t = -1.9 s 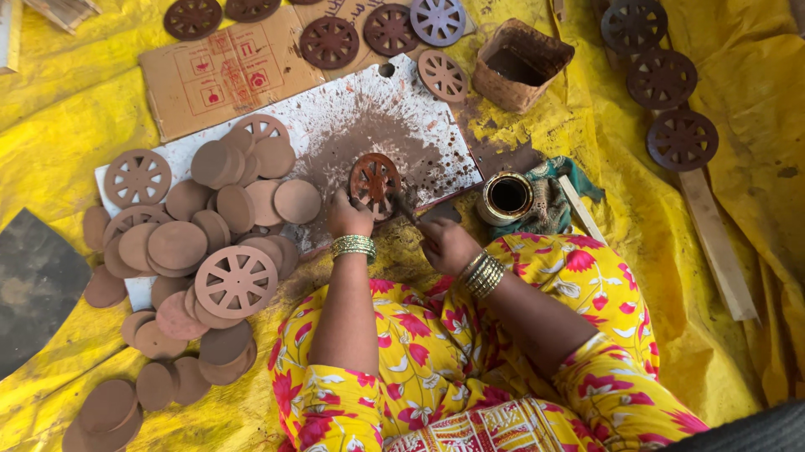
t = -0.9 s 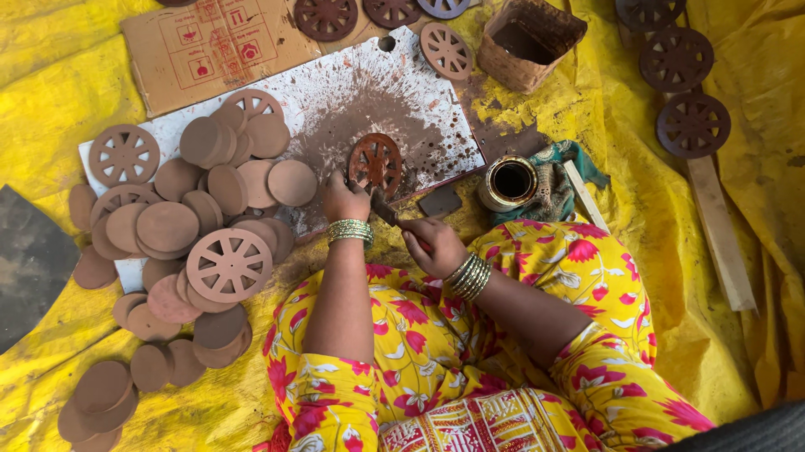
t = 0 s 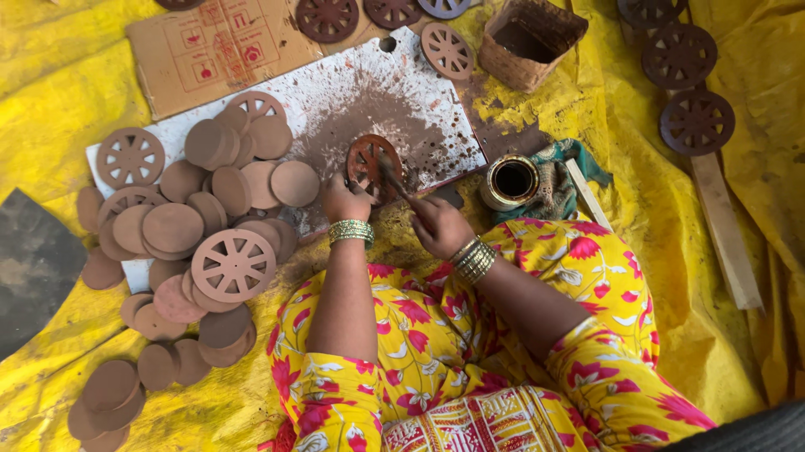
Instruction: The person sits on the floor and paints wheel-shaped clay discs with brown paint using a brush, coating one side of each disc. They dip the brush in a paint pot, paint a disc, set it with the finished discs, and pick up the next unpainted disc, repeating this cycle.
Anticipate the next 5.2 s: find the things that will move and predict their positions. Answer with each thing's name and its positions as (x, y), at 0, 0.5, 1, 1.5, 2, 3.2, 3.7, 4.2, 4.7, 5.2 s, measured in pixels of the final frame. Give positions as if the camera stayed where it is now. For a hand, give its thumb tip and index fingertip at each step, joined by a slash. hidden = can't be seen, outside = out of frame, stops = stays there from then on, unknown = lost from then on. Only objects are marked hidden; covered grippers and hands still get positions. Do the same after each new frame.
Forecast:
red-handled paintbrush: (405, 195) (406, 197) (408, 193) (412, 170) (413, 186) (427, 197) (423, 203) (426, 196) (425, 201) (423, 206)
left hand: (353, 183)/(349, 179) (357, 181)/(353, 175) (358, 179)/(350, 169) (362, 180)/(353, 168) (368, 184)/(357, 168) (364, 178)/(355, 167) (369, 176)/(363, 169) (371, 179)/(368, 172) (371, 176)/(366, 167) (368, 178)/(363, 166)
right hand: (413, 218)/(410, 199) (410, 214)/(407, 193) (415, 208)/(409, 187) (417, 197)/(417, 172) (414, 201)/(411, 179) (440, 204)/(432, 197) (437, 211)/(428, 200) (439, 204)/(428, 194) (438, 205)/(427, 195) (434, 217)/(426, 206)

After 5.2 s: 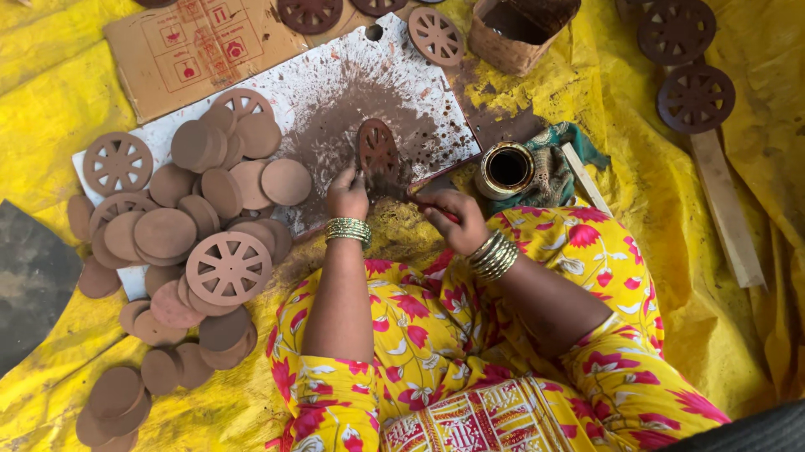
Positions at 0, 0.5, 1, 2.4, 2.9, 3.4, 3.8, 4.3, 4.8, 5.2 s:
brown painted spoked wheel disc: (377, 153) (377, 154) (367, 170) (361, 161) (361, 161) (362, 160) (361, 161) (359, 162) (358, 163) (351, 167)
red-handled paintbrush: (418, 201) (420, 195) (406, 205) (405, 202) (407, 208) (397, 214) (409, 205) (407, 203) (411, 208) (420, 183)
left hand: (361, 173)/(356, 161) (358, 172)/(354, 164) (344, 171)/(345, 172) (344, 177)/(334, 177) (344, 178)/(332, 177) (346, 177)/(334, 176) (344, 177)/(333, 176) (342, 178)/(333, 177) (340, 178)/(330, 179) (331, 176)/(321, 166)
right hand: (430, 211)/(421, 201) (437, 207)/(426, 194) (425, 222)/(415, 206) (419, 211)/(412, 205) (426, 214)/(415, 210) (416, 224)/(405, 218) (418, 218)/(413, 209) (416, 221)/(409, 211) (413, 226)/(411, 214) (420, 200)/(417, 183)

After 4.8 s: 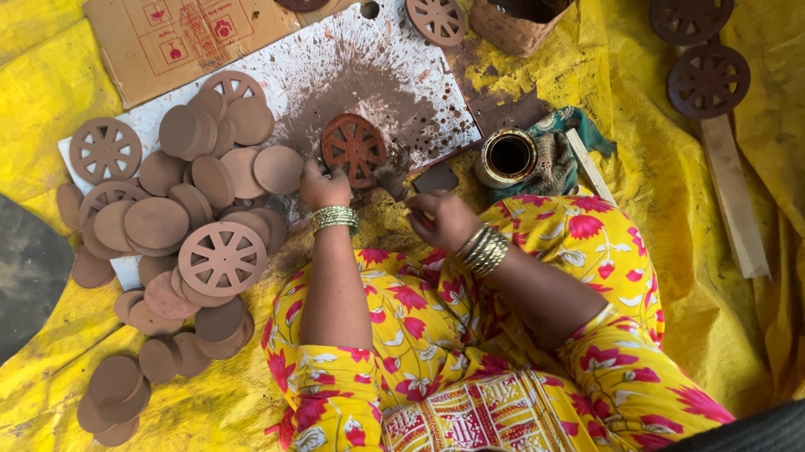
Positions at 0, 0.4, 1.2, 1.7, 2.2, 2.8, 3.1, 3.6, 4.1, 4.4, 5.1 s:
brown painted spoked wheel disc: (353, 151) (347, 155) (365, 145) (372, 142) (367, 142) stops
red-handled paintbrush: (407, 200) (417, 173) (411, 156) (417, 162) (409, 161) (406, 159) (424, 153) (423, 161) (422, 150) (408, 177) (425, 160)
left hand: (335, 166)/(325, 167) (325, 164)/(315, 154) (345, 157)/(329, 143) (360, 162)/(340, 138) (357, 161)/(342, 147) (352, 162)/(338, 149) (353, 163)/(342, 152) (353, 163)/(345, 154) (350, 162)/(337, 155) (344, 158)/(336, 154) (344, 159)/(338, 155)
right hand: (410, 218)/(407, 206) (417, 191)/(414, 173) (416, 173)/(413, 153) (425, 179)/(420, 160) (423, 181)/(417, 165) (416, 183)/(411, 162) (424, 167)/(423, 150) (422, 172)/(420, 157) (438, 165)/(431, 156) (424, 189)/(415, 183) (437, 170)/(430, 164)

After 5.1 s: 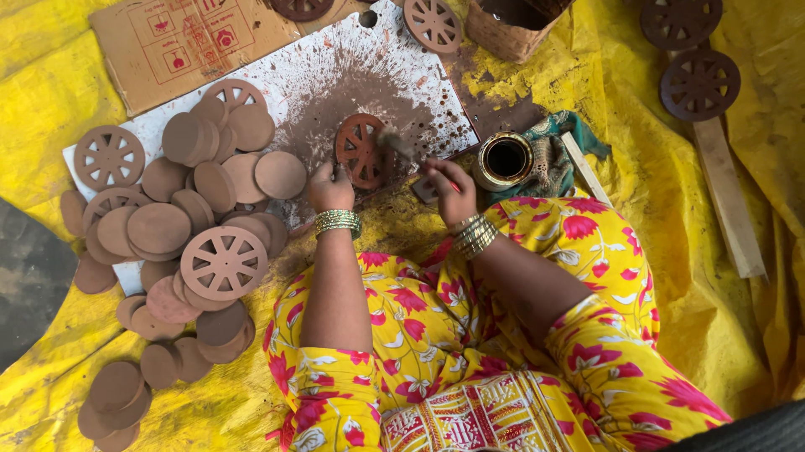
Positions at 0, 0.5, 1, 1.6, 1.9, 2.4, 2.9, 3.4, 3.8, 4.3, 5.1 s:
brown painted spoked wheel disc: (364, 151) (362, 153) (361, 152) (366, 151) (364, 153) (360, 147) (361, 164) (362, 166) (361, 166) (359, 169) (357, 162)
red-handled paintbrush: (421, 164) (422, 165) (416, 176) (399, 190) (416, 175) (452, 156) (419, 165) (413, 172) (428, 197) (427, 191) (404, 188)
right hand: (433, 175)/(427, 168) (434, 176)/(426, 168) (421, 190)/(418, 175) (410, 204)/(403, 195) (428, 188)/(418, 179) (456, 163)/(449, 153) (427, 178)/(422, 164) (425, 185)/(417, 176) (434, 199)/(423, 194) (435, 195)/(426, 188) (419, 196)/(411, 191)

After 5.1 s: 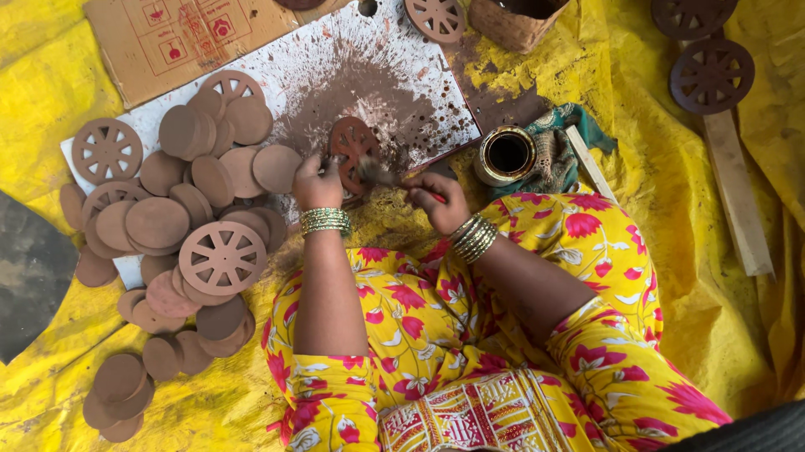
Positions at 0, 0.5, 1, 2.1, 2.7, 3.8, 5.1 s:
brown painted spoked wheel disc: (355, 156) (358, 154) (359, 154) (368, 151) (371, 149) (370, 147) (364, 128)
red-handled paintbrush: (402, 183) (404, 187) (407, 191) (417, 158) (411, 166) (415, 196) (462, 174)
left hand: (334, 159)/(325, 156) (335, 160)/(324, 154) (335, 159)/(326, 159) (348, 163)/(337, 158) (348, 164)/(340, 150) (342, 162)/(325, 135) (337, 139)/(334, 141)
right hand: (418, 192)/(409, 186) (415, 197)/(408, 190) (421, 193)/(410, 189) (425, 167)/(421, 154) (422, 179)/(415, 168) (423, 203)/(415, 197) (485, 175)/(468, 169)

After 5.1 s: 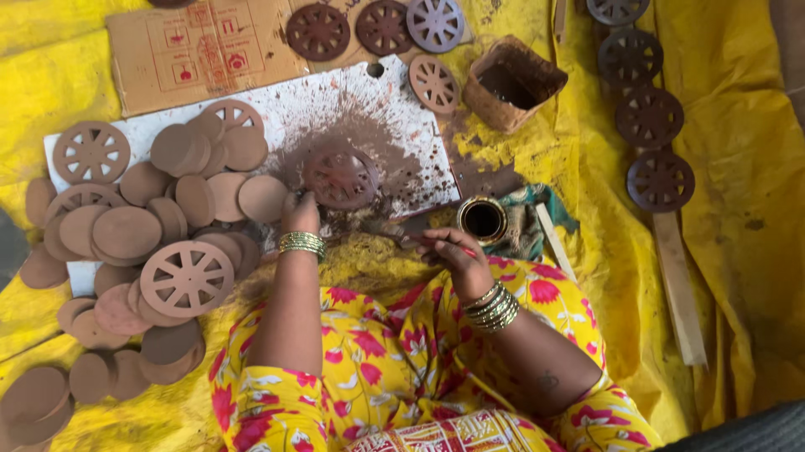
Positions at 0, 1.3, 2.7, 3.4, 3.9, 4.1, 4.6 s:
brown painted spoked wheel disc: (341, 177) (253, 64) stops
red-handled paintbrush: (421, 239) (417, 220) (529, 272) (519, 257) (526, 258) (523, 257) (518, 270)
unpainted tan spoked wheel disc: (434, 84) (434, 84) (434, 84) (434, 84) (438, 107) (439, 106) (330, 201)
left hand: (312, 185)/(309, 186) (299, 173)/(289, 144) (323, 290)/(313, 276) (443, 141)/(449, 121) (458, 117)/(457, 104) (459, 116)/(463, 95) (323, 242)/(314, 235)
right hand: (442, 243)/(428, 234) (414, 218)/(402, 212) (539, 268)/(537, 265) (516, 259)/(515, 253) (522, 258)/(520, 254) (522, 259)/(520, 255) (513, 267)/(511, 261)

